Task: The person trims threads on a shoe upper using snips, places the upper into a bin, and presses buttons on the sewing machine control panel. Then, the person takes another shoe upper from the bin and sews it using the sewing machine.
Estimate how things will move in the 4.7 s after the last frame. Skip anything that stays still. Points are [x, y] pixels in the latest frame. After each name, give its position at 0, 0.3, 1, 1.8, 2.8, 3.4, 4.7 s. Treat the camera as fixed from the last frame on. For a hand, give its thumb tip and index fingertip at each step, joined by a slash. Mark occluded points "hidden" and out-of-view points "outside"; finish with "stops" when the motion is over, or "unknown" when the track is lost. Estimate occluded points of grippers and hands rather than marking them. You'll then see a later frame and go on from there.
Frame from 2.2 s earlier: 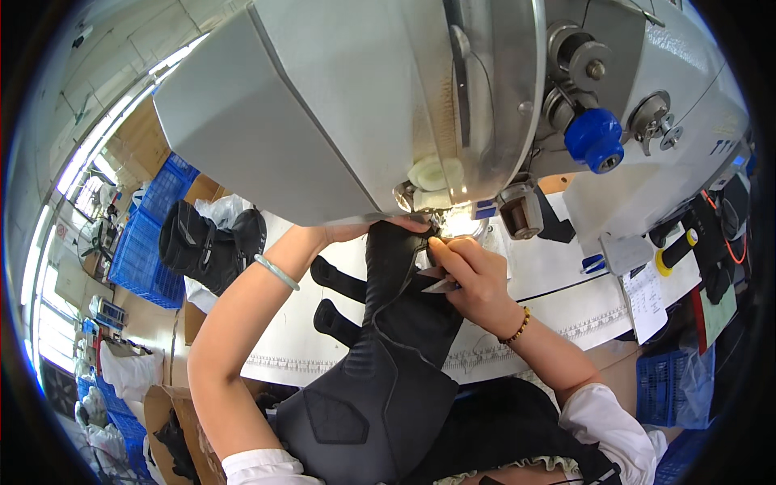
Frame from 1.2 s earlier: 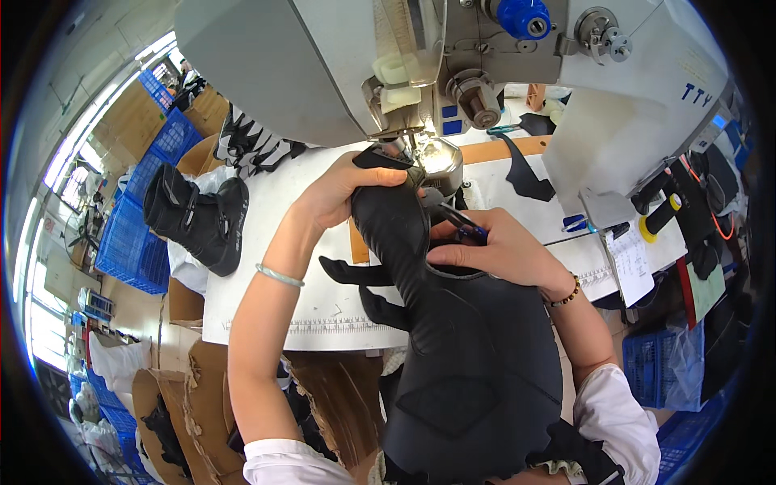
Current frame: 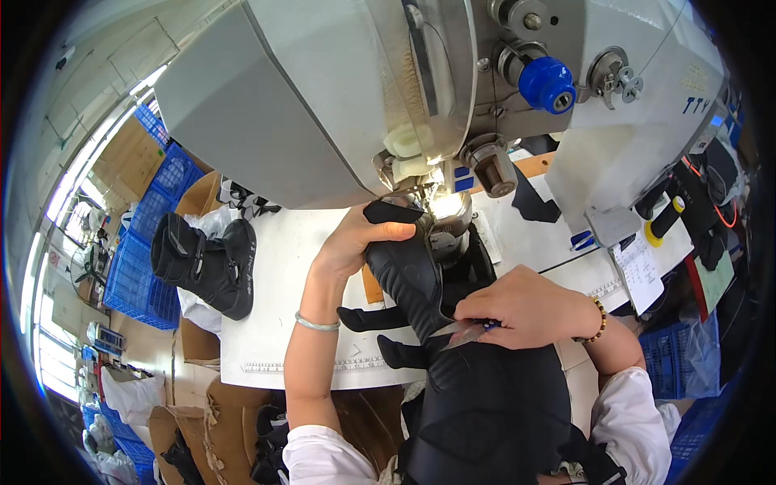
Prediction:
black boot upper with straps: [467, 358] [460, 357] [457, 354] [455, 348] [518, 327] [527, 313] [543, 272]
blue-handled thread snips: [473, 327] [485, 331] [474, 320] [468, 308] [519, 271] [536, 256] [550, 204]
left hand: [411, 229]/[410, 208] [410, 227]/[407, 207] [401, 221]/[402, 202] [394, 211]/[401, 197] [408, 219]/[406, 208] [414, 225]/[412, 210] [414, 221]/[411, 212]
right hand: [467, 344]/[475, 325] [472, 335]/[479, 324] [455, 335]/[466, 320] [447, 328]/[468, 309] [496, 302]/[524, 278] [522, 284]/[537, 256] [540, 233]/[536, 222]

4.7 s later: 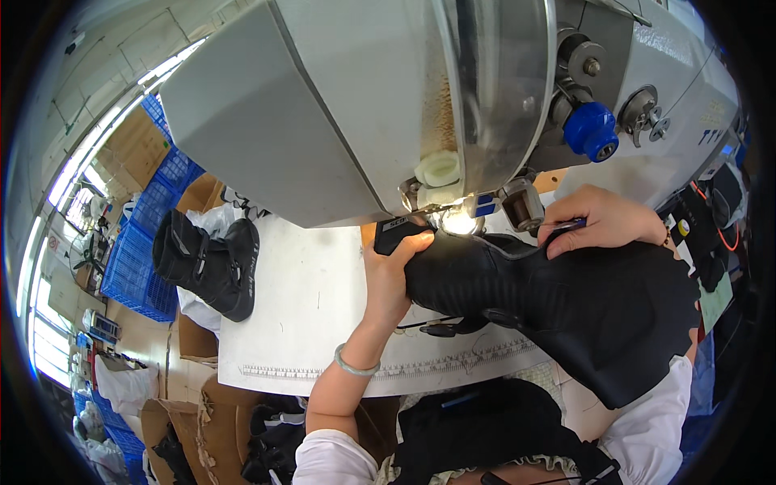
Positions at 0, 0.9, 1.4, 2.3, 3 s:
black boot upper with straps: [552, 295] [554, 290] [539, 320] [491, 355] [471, 355]
blue-handled thread snips: [563, 228] [561, 216] [556, 260] [524, 300] [511, 310]
left hand: [426, 238]/[423, 227] [434, 246]/[427, 233] [425, 238]/[421, 226] [404, 223]/[402, 219] [392, 219]/[399, 210]
right hand: [552, 257]/[547, 245] [551, 245]/[545, 235] [541, 279]/[540, 266] [500, 309]/[509, 301] [488, 314]/[500, 308]

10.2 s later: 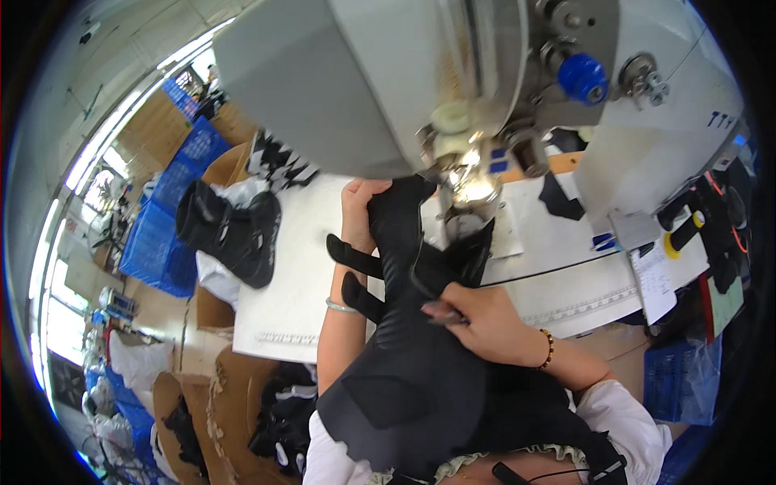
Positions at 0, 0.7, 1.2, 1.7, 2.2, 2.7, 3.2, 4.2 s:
black boot upper with straps: [410, 333] [309, 363] [322, 356] [325, 354] [264, 297] [293, 293] [282, 299] [286, 310]
blue-handled thread snips: [449, 316] [362, 361] [329, 328] [347, 338] [297, 412] [302, 398] [337, 370] [284, 360]
left hand: [382, 182]/[386, 176] [220, 282]/[220, 285] [242, 278]/[244, 280] [246, 249]/[244, 229] [132, 322]/[168, 345] [162, 356]/[197, 333] [241, 337]/[255, 336] [255, 356]/[276, 347]
right hand: [437, 312]/[453, 304] [359, 351]/[349, 343] [312, 325]/[338, 326] [323, 349]/[329, 317] [323, 382]/[298, 366] [330, 370]/[303, 354] [345, 370]/[319, 345] [301, 360]/[303, 344]

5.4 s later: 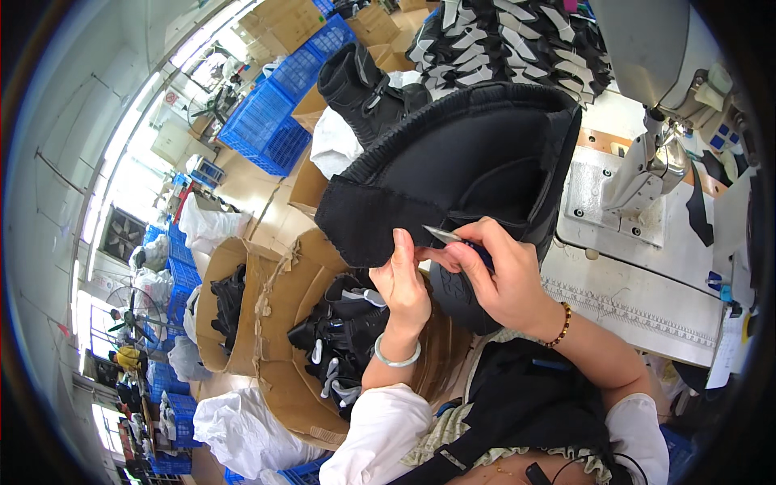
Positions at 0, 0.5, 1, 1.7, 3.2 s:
black boot upper with straps: [463, 188] [457, 189] [455, 199] [462, 191] [395, 339]
blue-handled thread snips: [461, 242] [549, 274] [644, 269] [655, 275] [655, 275]
left hand: [397, 238]/[428, 221] [399, 232]/[423, 241] [435, 225]/[431, 260] [454, 227]/[436, 248] [340, 310]/[337, 308]
right hand: [449, 257]/[459, 239] [542, 284]/[547, 250] [642, 277]/[650, 253] [550, 179]/[567, 101] [569, 269]/[566, 247]

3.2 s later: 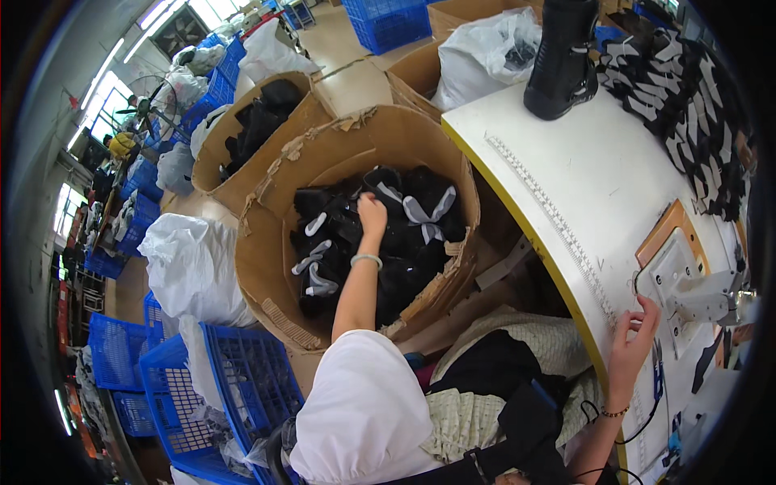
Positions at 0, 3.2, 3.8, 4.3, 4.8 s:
black boot upper with straps: [406, 261] hidden hidden hidden [374, 257]

